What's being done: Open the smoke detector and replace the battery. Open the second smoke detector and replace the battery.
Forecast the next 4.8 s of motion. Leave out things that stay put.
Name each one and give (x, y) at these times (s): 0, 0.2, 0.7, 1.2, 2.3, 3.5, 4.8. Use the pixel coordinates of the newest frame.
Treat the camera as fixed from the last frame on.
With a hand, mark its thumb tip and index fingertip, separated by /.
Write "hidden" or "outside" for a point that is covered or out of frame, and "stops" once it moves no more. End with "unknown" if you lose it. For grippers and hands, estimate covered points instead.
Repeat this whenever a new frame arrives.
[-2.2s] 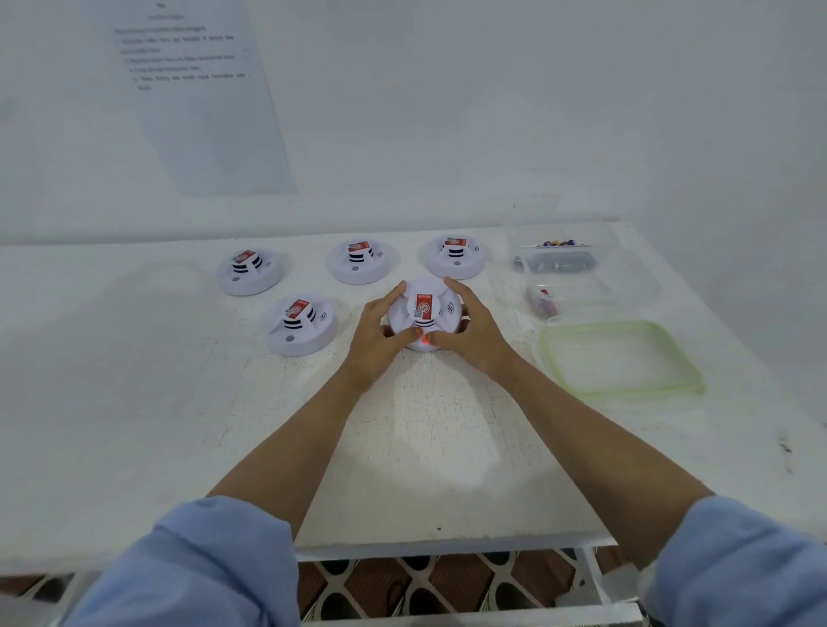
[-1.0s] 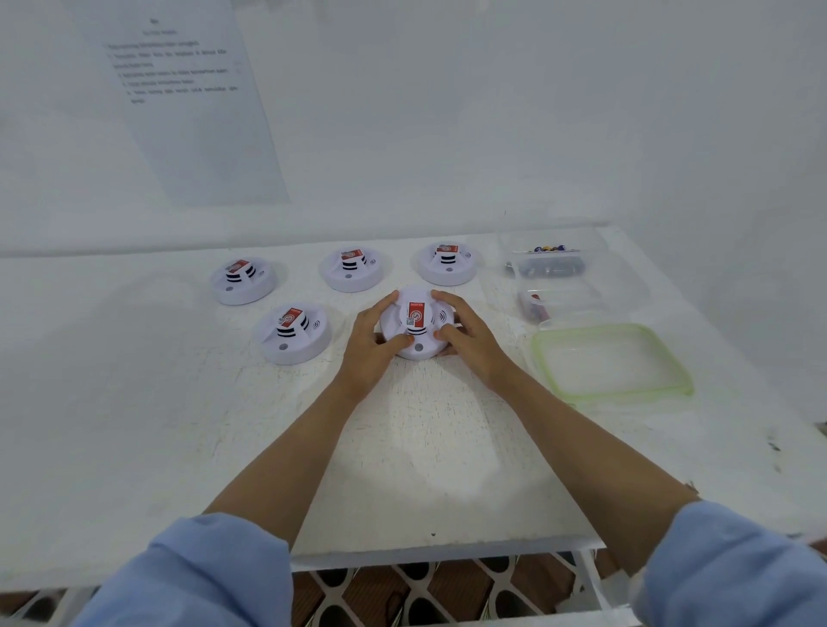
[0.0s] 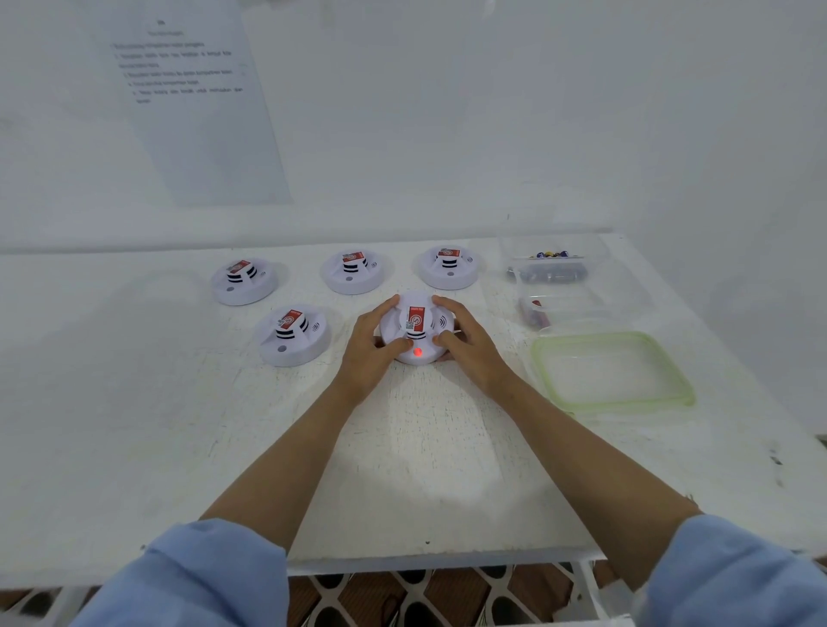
white round smoke detector: (447, 266) (447, 266) (447, 266) (447, 266) (447, 266) (445, 262) (579, 205)
left hand: (410, 335)/(394, 298) (410, 335)/(394, 298) (410, 335)/(395, 298) (410, 335)/(396, 296) (410, 332)/(400, 305) (456, 278)/(433, 241) (591, 247)/(558, 177)
right hand: (437, 333)/(432, 300) (436, 334)/(431, 300) (436, 333)/(432, 299) (437, 333)/(431, 298) (439, 331)/(442, 303) (451, 251)/(458, 243) (586, 202)/(572, 198)

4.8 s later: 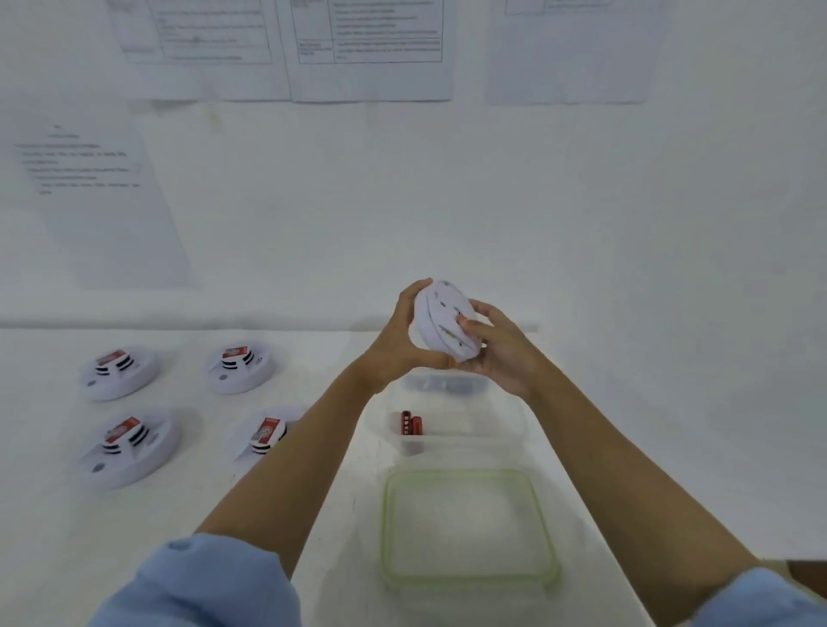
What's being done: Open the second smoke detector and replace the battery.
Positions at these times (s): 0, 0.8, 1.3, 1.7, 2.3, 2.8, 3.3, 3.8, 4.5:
white round smoke detector: (446, 321) (440, 338) (428, 338) (422, 339) (426, 345) (420, 348) (405, 374) (388, 440) (406, 398)
white plastic mounting plate: (452, 319) (440, 337) (431, 338) (425, 337) (430, 343) (429, 346) (471, 397) (467, 525) (465, 533)
black AA battery: hidden hidden hidden hidden hidden hidden (426, 371) (413, 433) (436, 393)
black AA battery: hidden hidden hidden hidden hidden hidden (421, 367) (404, 419) (425, 384)
left hand: (456, 368)/(432, 287) (456, 383)/(428, 304) (444, 380)/(424, 308) (433, 386)/(419, 307) (435, 389)/(424, 316) (432, 398)/(419, 317) (413, 436)/(397, 339) (402, 510)/(373, 394) (417, 465)/(398, 355)
right hand: (456, 316)/(452, 307) (440, 334)/(449, 308) (435, 365)/(423, 308) (430, 364)/(415, 309) (440, 372)/(423, 318) (445, 376)/(418, 323) (478, 437)/(458, 368) (490, 567)/(474, 523) (426, 417)/(419, 369)

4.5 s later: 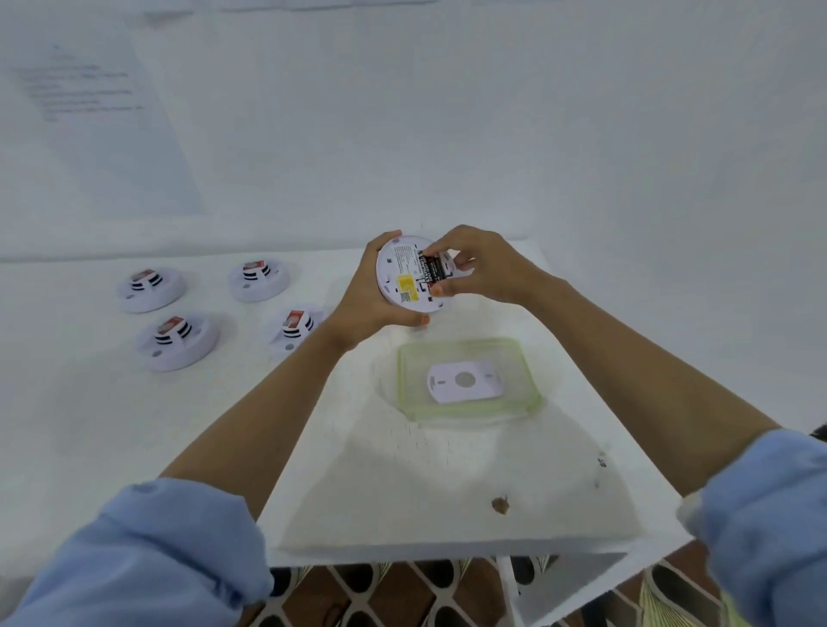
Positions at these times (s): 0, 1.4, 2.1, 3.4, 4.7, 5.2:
white round smoke detector: (413, 274) (408, 235) (408, 245) (386, 228) (395, 227) (407, 224)
black AA battery: (438, 266) (456, 238) (429, 310) stops
black AA battery: (428, 270) (427, 233) (426, 243) (437, 311) stops
blue and yellow AA battery: hidden hidden hidden (433, 260) (413, 220) (414, 220)
left hand: (426, 326)/(403, 244) (414, 277)/(403, 209) (414, 289)/(399, 218) (396, 269)/(375, 204) (404, 266)/(384, 208) (413, 264)/(397, 203)
right hand: (431, 289)/(423, 252) (451, 265)/(458, 234) (450, 229)/(444, 225) (444, 270)/(439, 270) (410, 227)/(414, 217) (418, 235)/(415, 205)

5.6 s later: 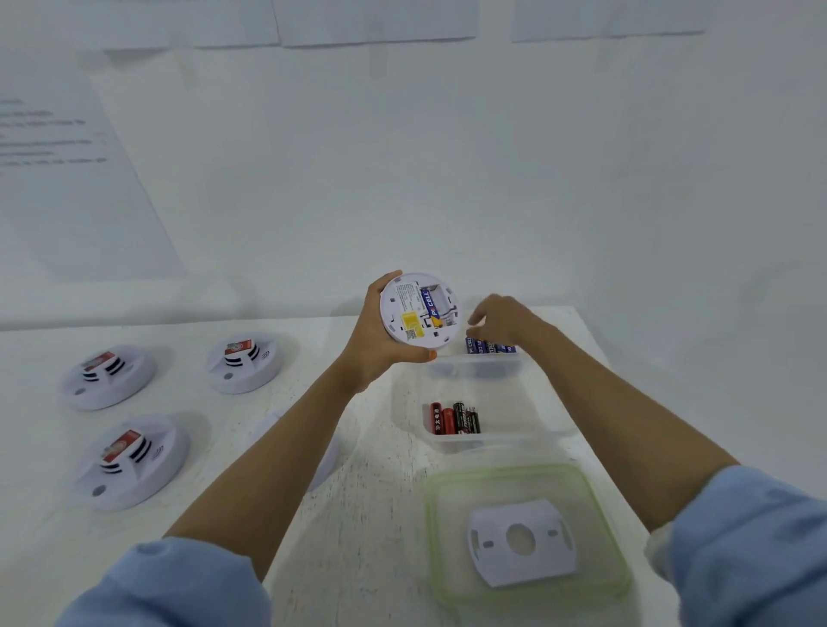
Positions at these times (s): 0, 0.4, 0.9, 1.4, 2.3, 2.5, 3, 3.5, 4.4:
white round smoke detector: (420, 312) (419, 316) (423, 311) (427, 302) (429, 379) (419, 416) (418, 474) (417, 415) (421, 346)
white plastic mounting plate: (521, 542) (521, 542) (521, 542) (521, 542) (521, 542) (521, 542) (512, 530) (519, 486) (427, 345)
blue and yellow AA battery: (430, 306) (429, 311) (433, 306) (436, 297) (442, 377) (435, 411) (434, 470) (433, 412) hidden
blue and yellow AA battery: hidden (463, 336) (457, 288) (449, 291) (456, 376) (449, 409) (452, 468) (447, 410) hidden
left hand: (432, 365)/(406, 284) (432, 365)/(406, 287) (437, 363)/(411, 282) (440, 357)/(412, 273) (439, 456)/(412, 343) (434, 495)/(400, 374) (431, 564)/(393, 423) (427, 490)/(399, 372) (428, 408)/(413, 308)
right hand: (469, 331)/(474, 324) (464, 351)/(458, 339) (455, 296)/(464, 269) (442, 289)/(440, 265) (475, 407)/(476, 338) (526, 539)/(494, 484) (531, 569)/(500, 502) (533, 522)/(505, 467) (432, 381)/(413, 336)

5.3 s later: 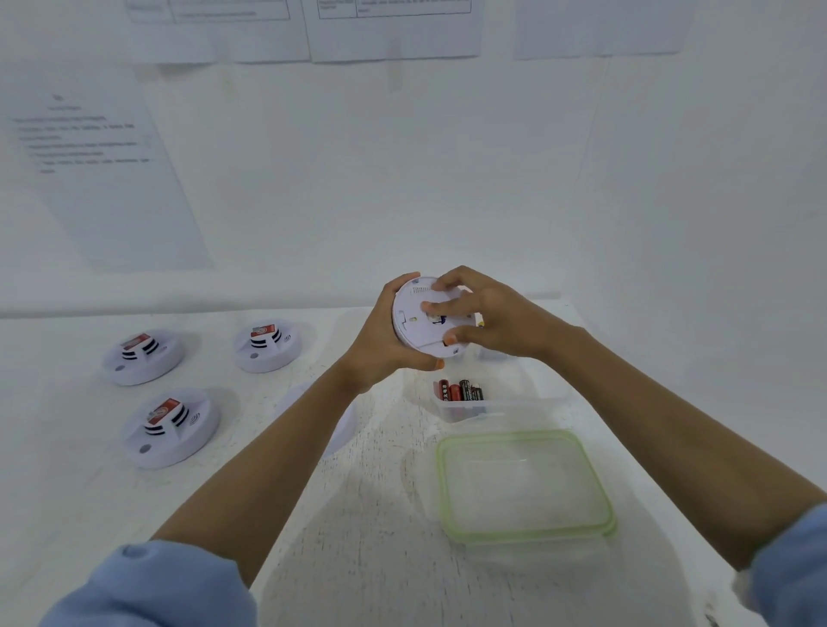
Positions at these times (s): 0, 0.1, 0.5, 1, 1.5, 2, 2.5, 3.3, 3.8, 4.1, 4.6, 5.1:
white round smoke detector: (432, 317) (430, 315) (423, 311) (427, 311) (354, 312) (355, 330) stops
left hand: (439, 370)/(426, 284) (439, 368)/(421, 285) (444, 359)/(426, 281) (402, 310)/(367, 265) (353, 333)/(340, 289) (368, 346)/(353, 309) (360, 351)/(350, 308) stops
right hand: (446, 336)/(424, 308) (441, 334)/(423, 302) (434, 351)/(416, 278) (416, 345)/(437, 271) (356, 336)/(380, 292) (344, 347)/(370, 331) (358, 355)/(389, 309) (360, 345)/(378, 307) (383, 341)/(384, 310) stops

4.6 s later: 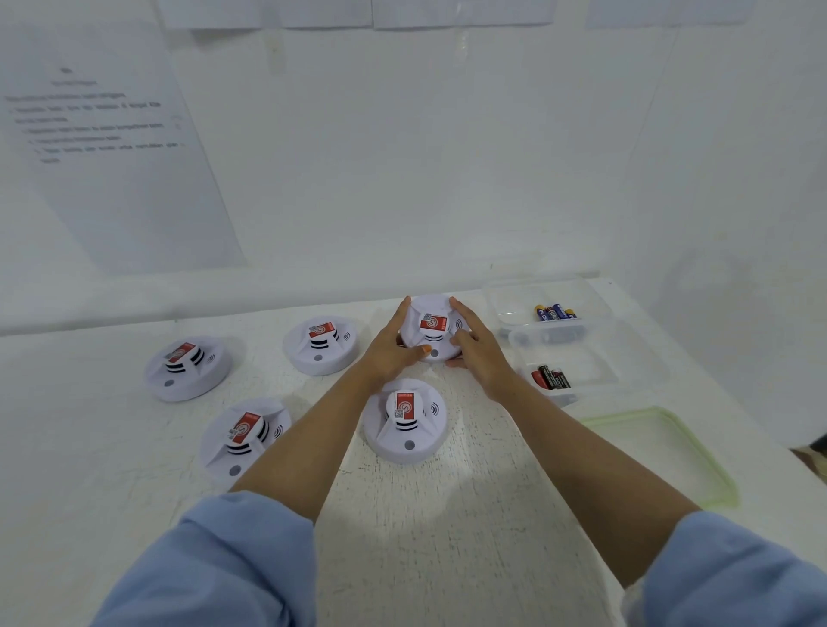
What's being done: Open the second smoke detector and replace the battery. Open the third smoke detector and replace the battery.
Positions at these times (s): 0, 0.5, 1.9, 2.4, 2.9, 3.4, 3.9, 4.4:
left hand: (432, 347)/(410, 300) (432, 347)/(413, 301) (432, 349)/(410, 303) (432, 349)/(411, 303) (437, 347)/(412, 305) (436, 345)/(411, 310) (381, 306)/(368, 284) (325, 374)/(304, 329)
right hand: (455, 334)/(450, 301) (455, 333)/(449, 301) (454, 335)/(448, 302) (456, 336)/(450, 303) (451, 332)/(449, 300) (458, 335)/(452, 311) (416, 314)/(423, 280) (323, 373)/(344, 306)

